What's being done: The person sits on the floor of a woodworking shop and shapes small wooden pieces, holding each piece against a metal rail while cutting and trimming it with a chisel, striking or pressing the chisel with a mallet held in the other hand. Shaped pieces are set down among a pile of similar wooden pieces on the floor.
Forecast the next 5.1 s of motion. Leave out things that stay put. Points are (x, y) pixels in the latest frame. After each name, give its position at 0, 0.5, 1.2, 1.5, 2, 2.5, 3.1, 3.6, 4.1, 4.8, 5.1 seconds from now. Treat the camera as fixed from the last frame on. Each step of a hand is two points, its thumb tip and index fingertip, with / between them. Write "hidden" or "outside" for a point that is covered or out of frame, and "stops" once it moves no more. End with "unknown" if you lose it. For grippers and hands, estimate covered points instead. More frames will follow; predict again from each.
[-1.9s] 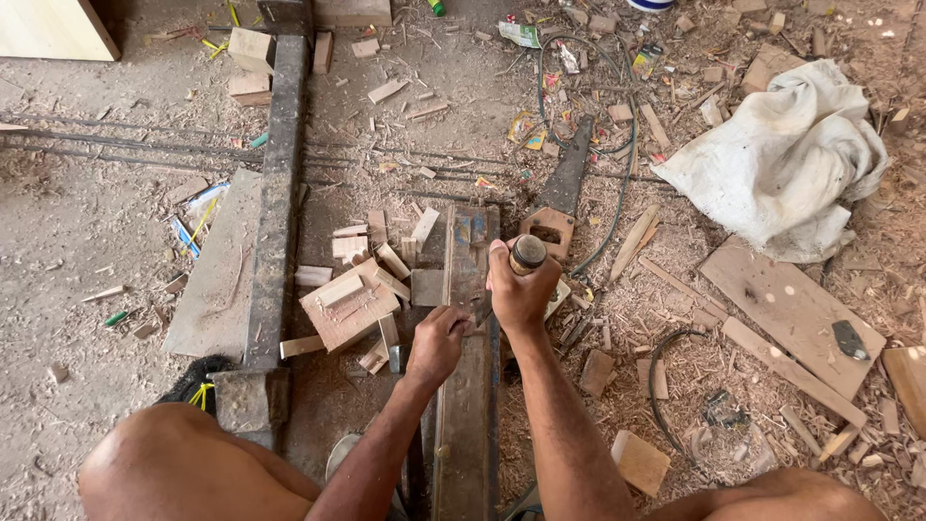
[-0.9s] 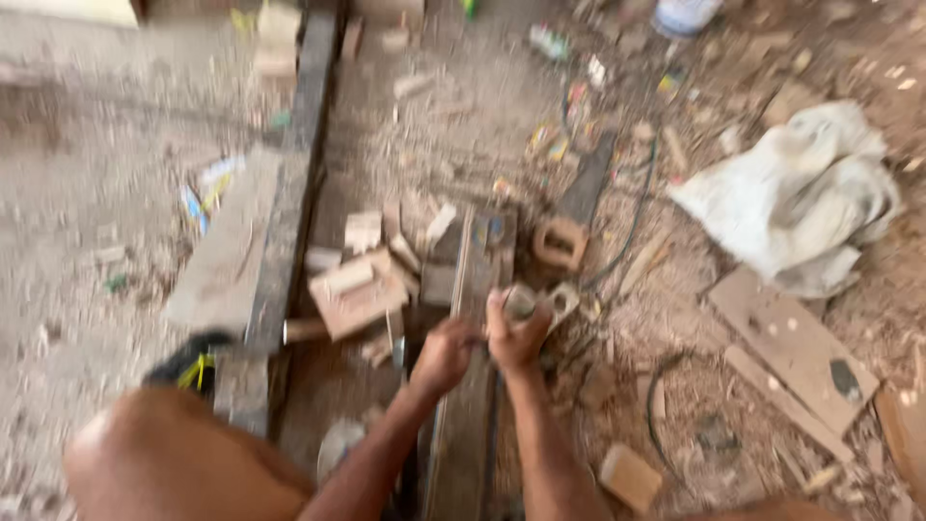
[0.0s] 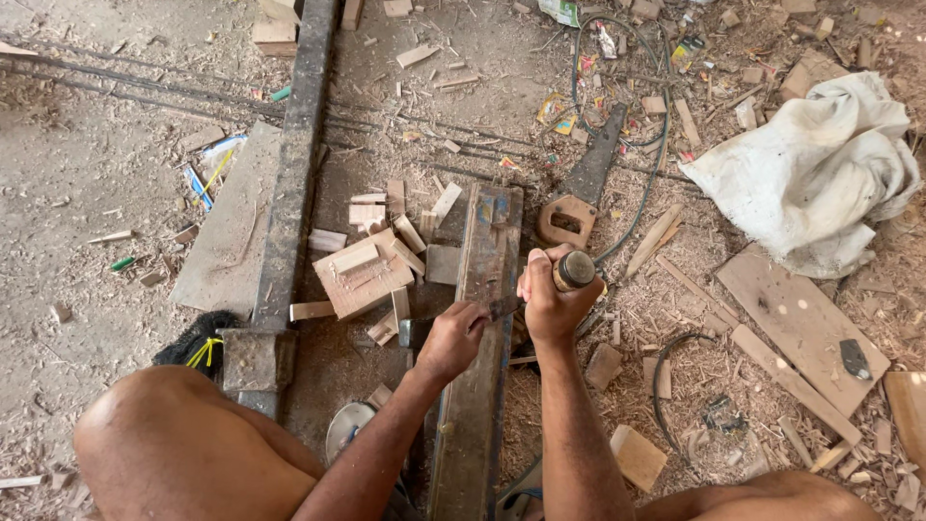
wooden-handled chisel: (551, 282) (549, 271) (544, 278) (545, 279) (575, 292) (585, 310) (590, 300) (654, 335) (643, 332) (565, 295) (556, 292)
small pale wooden piece: (356, 259) (356, 259) (356, 259) (356, 259) (356, 259) (369, 255) (513, 298) (538, 283) (536, 293) (486, 324) (488, 326)
left hand: (486, 324)/(487, 313) (486, 319)/(488, 310) (487, 325)/(493, 317) (484, 320)/(492, 313) (492, 311)/(491, 302) (374, 265)/(361, 244) (460, 304)/(462, 300) (517, 300)/(531, 291) (518, 311)/(519, 303) (477, 326)/(481, 315) (482, 329)/(485, 317)
right hand: (539, 252)/(534, 270) (539, 241)/(535, 257) (525, 250)/(522, 260) (514, 249)/(510, 265) (571, 270)/(568, 283) (584, 281)/(578, 292) (590, 273)/(587, 288) (666, 301)/(663, 309) (657, 303)/(654, 313) (558, 262)/(555, 274) (549, 259)/(542, 273)

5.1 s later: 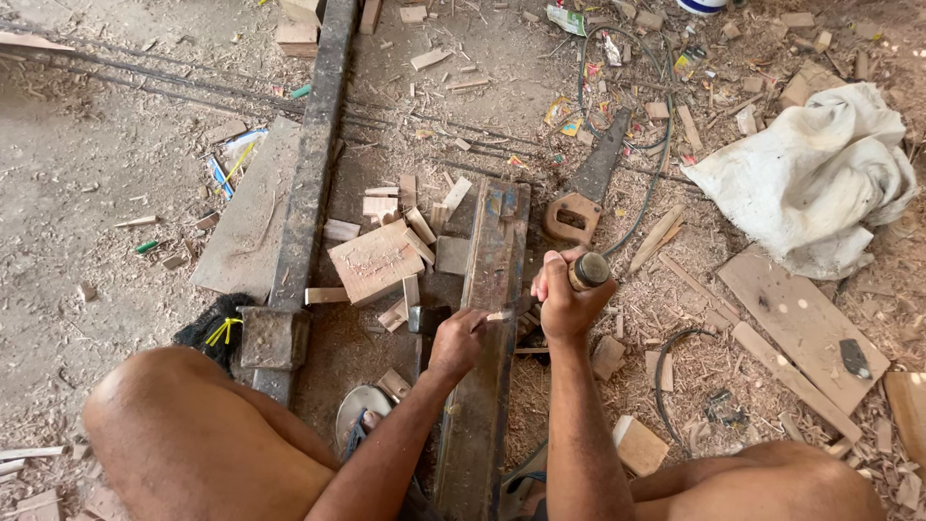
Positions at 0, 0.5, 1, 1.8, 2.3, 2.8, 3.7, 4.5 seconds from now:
wooden-handled chisel: (561, 285) (449, 300) (397, 307) (526, 256) (538, 276) (545, 286) (560, 288) (539, 285)
left hand: (487, 326)/(490, 315) (427, 301)/(422, 297) (385, 280)/(388, 291) (478, 318)/(480, 314) (483, 324)/(486, 319) (486, 327)/(493, 319) (492, 333)/(491, 322) (496, 333)/(497, 326)
right hand: (554, 254)/(548, 267) (426, 277)/(434, 285) (366, 295)/(384, 296) (516, 227)/(508, 245) (523, 241)/(515, 257) (516, 256)/(510, 269) (549, 256)/(545, 271) (522, 258)/(521, 277)

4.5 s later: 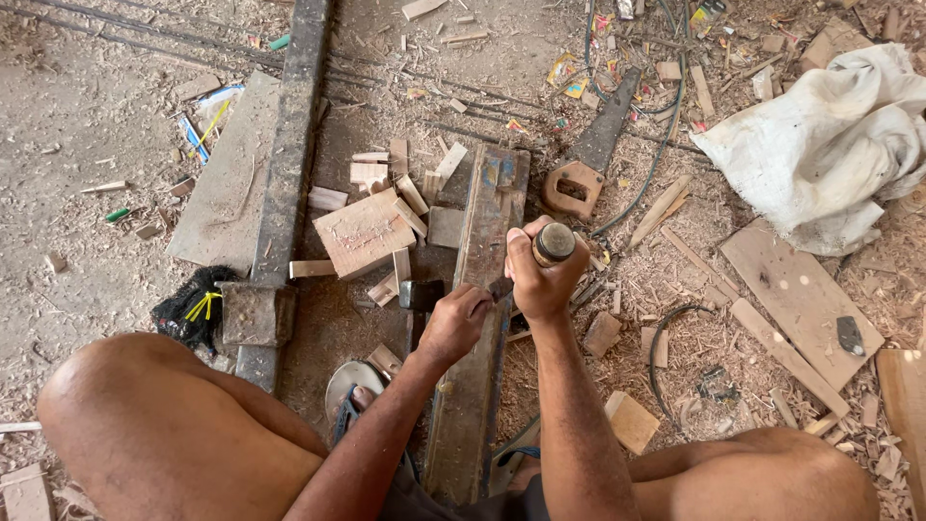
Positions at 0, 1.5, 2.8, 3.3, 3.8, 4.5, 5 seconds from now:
wooden-handled chisel: (535, 260) (531, 243) (638, 289) (595, 278) (607, 281) (555, 267) (509, 204)
small pale wooden piece: (486, 302) (484, 295) (532, 297) hidden hidden hidden hidden
narrow wooden strip: (402, 265) (402, 265) (402, 265) (401, 258) (484, 266) (479, 285) (479, 286)
left hand: (491, 305)/(491, 298) (476, 297)/(489, 295) (529, 279)/(532, 273) (412, 269)/(395, 261) (481, 274)/(483, 265) (480, 292)/(479, 283) (482, 289)/(485, 279)
right hand: (519, 231)/(517, 251) (515, 216)/(512, 232) (650, 260)/(651, 264) (605, 251)/(602, 260) (618, 254)/(609, 270) (553, 237)/(545, 256) (493, 174)/(496, 187)

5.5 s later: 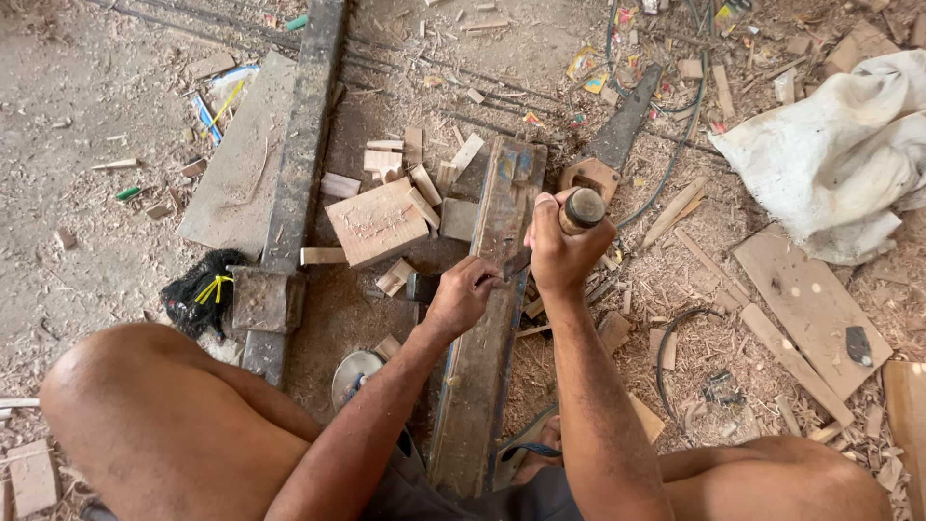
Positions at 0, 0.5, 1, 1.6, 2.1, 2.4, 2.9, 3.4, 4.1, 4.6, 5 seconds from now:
wooden-handled chisel: (557, 232) (544, 245) (552, 253) (588, 252) (577, 259) (570, 258) (569, 257) (564, 252) (561, 249) (549, 251) (615, 261)
narrow wooden strip: (493, 282) (497, 284) (496, 283) (495, 281) (495, 283) (497, 282) (498, 282) (495, 281) hidden hidden (518, 274)
left hand: (499, 282)/(496, 274) (502, 285)/(503, 274) (496, 287)/(503, 283) (496, 286)/(498, 278) (502, 288)/(502, 276) (500, 289)/(501, 277) (504, 289)/(504, 279) (499, 289)/(502, 278) (505, 293)/(511, 289) (501, 290)/(504, 283) (497, 270)/(495, 251)
right hand: (550, 200)/(541, 214) (533, 210)/(530, 228) (537, 226)/(531, 240) (586, 228)/(581, 240) (570, 227)/(561, 234) (562, 226)/(553, 239) (558, 223)/(553, 241) (554, 219)/(544, 235) (550, 223)/(549, 235) (534, 231)/(536, 243) (622, 234)/(615, 247)

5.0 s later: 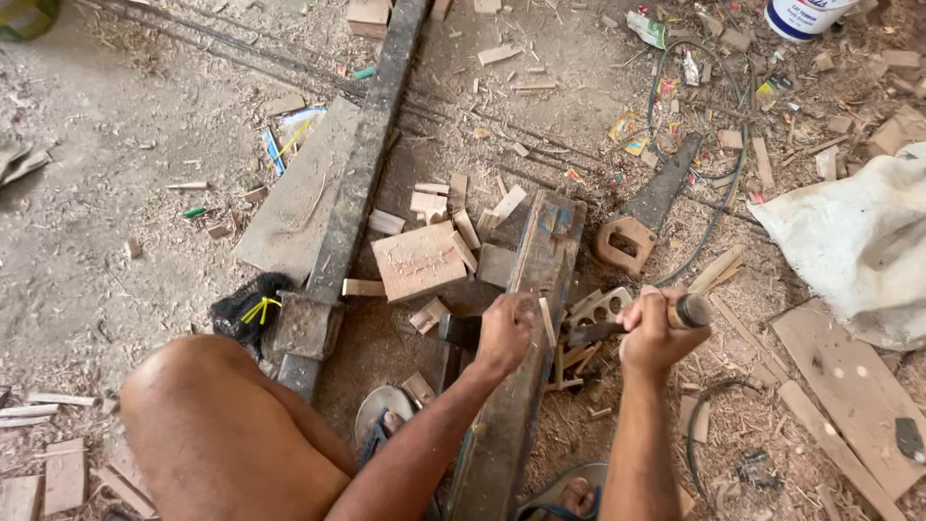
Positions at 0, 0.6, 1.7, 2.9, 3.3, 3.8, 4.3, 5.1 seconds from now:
wooden-handled chisel: (647, 318) (593, 322) (622, 320) (580, 309) (575, 302) (580, 288) (602, 307) (600, 305)
narrow wooden strip: (547, 321) (528, 320) hidden hidden hidden hidden hidden hidden
short wooden strip: (464, 252) (480, 249) (506, 331) (522, 316) (520, 319) (518, 314) (530, 325) hidden
left hand: (523, 315)/(523, 295) (476, 253)/(471, 245) (499, 310)/(497, 311) (512, 316)/(512, 313) (513, 323)/(517, 316) (510, 316)/(515, 308) (522, 325)/(528, 316) (519, 323)/(526, 317)
right hand: (655, 292)/(647, 305) (601, 301)/(597, 318) (620, 293)/(610, 304) (571, 279)/(564, 293) (568, 272)/(559, 287) (573, 257)/(566, 274) (591, 266)/(578, 283) (582, 276)/(574, 280)

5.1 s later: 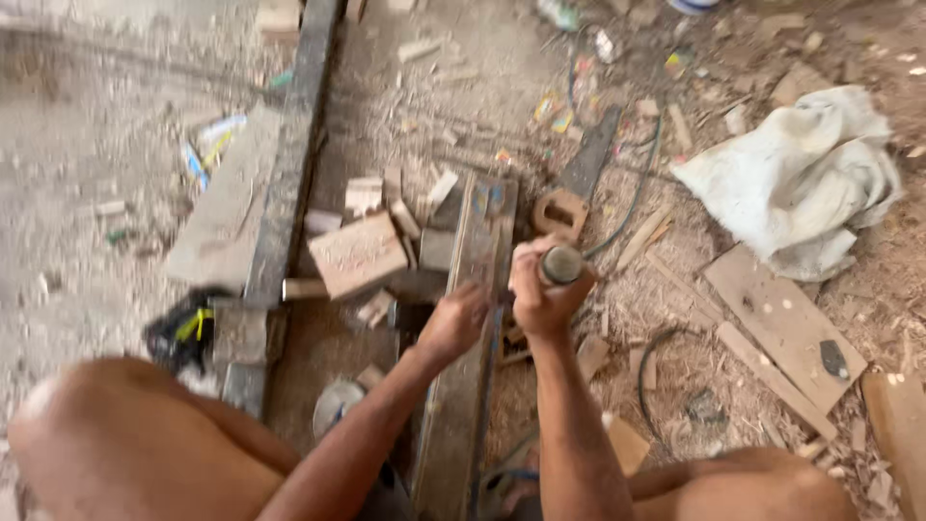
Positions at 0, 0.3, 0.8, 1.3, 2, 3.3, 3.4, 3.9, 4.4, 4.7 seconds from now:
wooden-handled chisel: (544, 276) (517, 277) (563, 278) (548, 278) (548, 278) (603, 285) (617, 287) (614, 288) stops
short wooden strip: hidden hidden (484, 307) (478, 309) (486, 306) (496, 288) (497, 286) hidden hidden hidden
small wooden offcut: (375, 307) (375, 307) (375, 307) (375, 307) (375, 307) (375, 307) (375, 307) (388, 303) (369, 301) (441, 268)
left hand: (477, 308)/(483, 301) (476, 314)/(488, 300) (485, 314)/(485, 303) (484, 315)/(483, 308) (485, 314)/(490, 309) (473, 300)/(473, 276) (485, 307)/(488, 285) (386, 314)/(371, 302) (379, 303)/(370, 305) (435, 273)/(438, 267)
right hand: (524, 251)/(517, 256) (503, 257)/(499, 273) (565, 247)/(562, 257) (542, 247)/(534, 262) (541, 250)/(532, 261) (610, 257)/(605, 272) (626, 259)/(619, 273) (624, 261)/(624, 271) (623, 259)/(616, 261) (621, 259)/(617, 267)

